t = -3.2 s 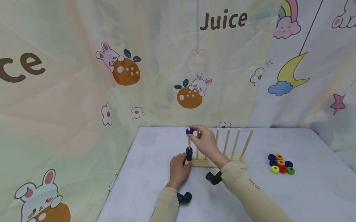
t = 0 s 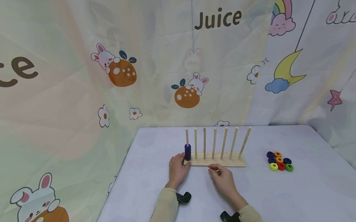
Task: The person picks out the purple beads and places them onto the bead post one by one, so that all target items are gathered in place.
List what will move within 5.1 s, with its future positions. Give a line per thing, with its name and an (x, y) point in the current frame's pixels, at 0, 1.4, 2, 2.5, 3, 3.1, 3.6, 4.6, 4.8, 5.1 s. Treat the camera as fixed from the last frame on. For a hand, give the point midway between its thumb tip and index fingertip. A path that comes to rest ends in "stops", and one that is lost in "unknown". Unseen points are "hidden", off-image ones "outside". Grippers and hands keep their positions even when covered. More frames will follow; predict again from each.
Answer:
purple bead: (272, 160) (272, 160) (272, 160) (272, 160) (272, 160) (272, 160) (271, 160) (267, 161) (267, 160) (264, 162)
right hand: (210, 170) (232, 164) (253, 162) (260, 162) (265, 162) (268, 161) (273, 162) (271, 161) stops

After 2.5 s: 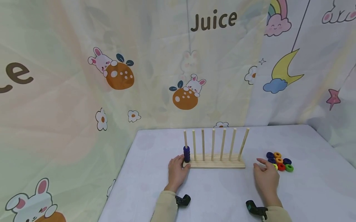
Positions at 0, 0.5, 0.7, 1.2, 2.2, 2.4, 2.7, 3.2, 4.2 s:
purple bead: (271, 160) (271, 161) (271, 161) (271, 161) (266, 161) (266, 161) (263, 162) (259, 163) (258, 162)
right hand: (259, 163) (265, 162) (267, 162) (273, 163) (271, 161) (270, 161) (268, 162) (263, 163) (260, 164)

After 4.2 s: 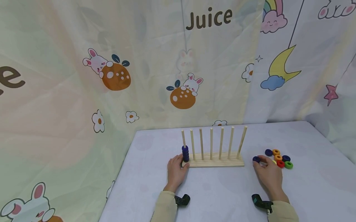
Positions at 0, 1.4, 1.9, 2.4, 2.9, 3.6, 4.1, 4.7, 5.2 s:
purple bead: (256, 160) (245, 161) (239, 162) (229, 165) (223, 167) (219, 168) (215, 171) (213, 171) (210, 174)
right hand: (259, 162) (246, 161) (240, 163) (230, 166) (224, 169) (220, 170) (216, 173) (213, 174) (211, 175)

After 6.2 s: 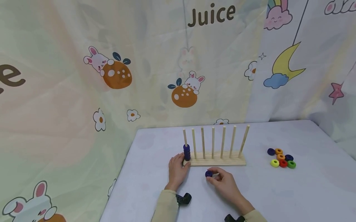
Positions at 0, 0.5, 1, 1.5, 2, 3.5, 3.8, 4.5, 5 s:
purple bead: (209, 174) (202, 173) (201, 167) (197, 160) (196, 148) (191, 132) (189, 129) (186, 127) (185, 129)
right hand: (209, 176) (202, 174) (201, 170) (195, 162) (195, 150) (189, 133) (187, 130) (185, 128) (184, 130)

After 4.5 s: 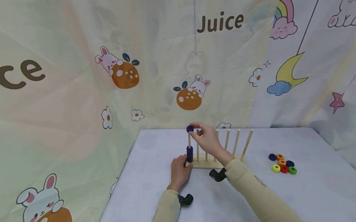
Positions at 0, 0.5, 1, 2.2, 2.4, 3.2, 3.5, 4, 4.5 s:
purple bead: (190, 129) (189, 131) (189, 140) (189, 145) stops
right hand: (190, 129) (190, 132) (190, 133) (202, 138) (203, 142) (209, 163) (212, 168) (219, 170) (227, 174)

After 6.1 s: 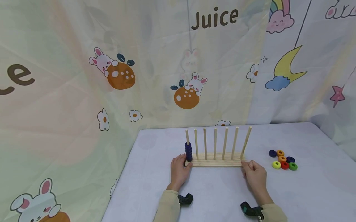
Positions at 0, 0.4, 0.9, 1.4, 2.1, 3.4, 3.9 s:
right hand: (249, 167) (254, 166) (257, 166) (257, 165) (267, 167) (292, 163) (301, 164)

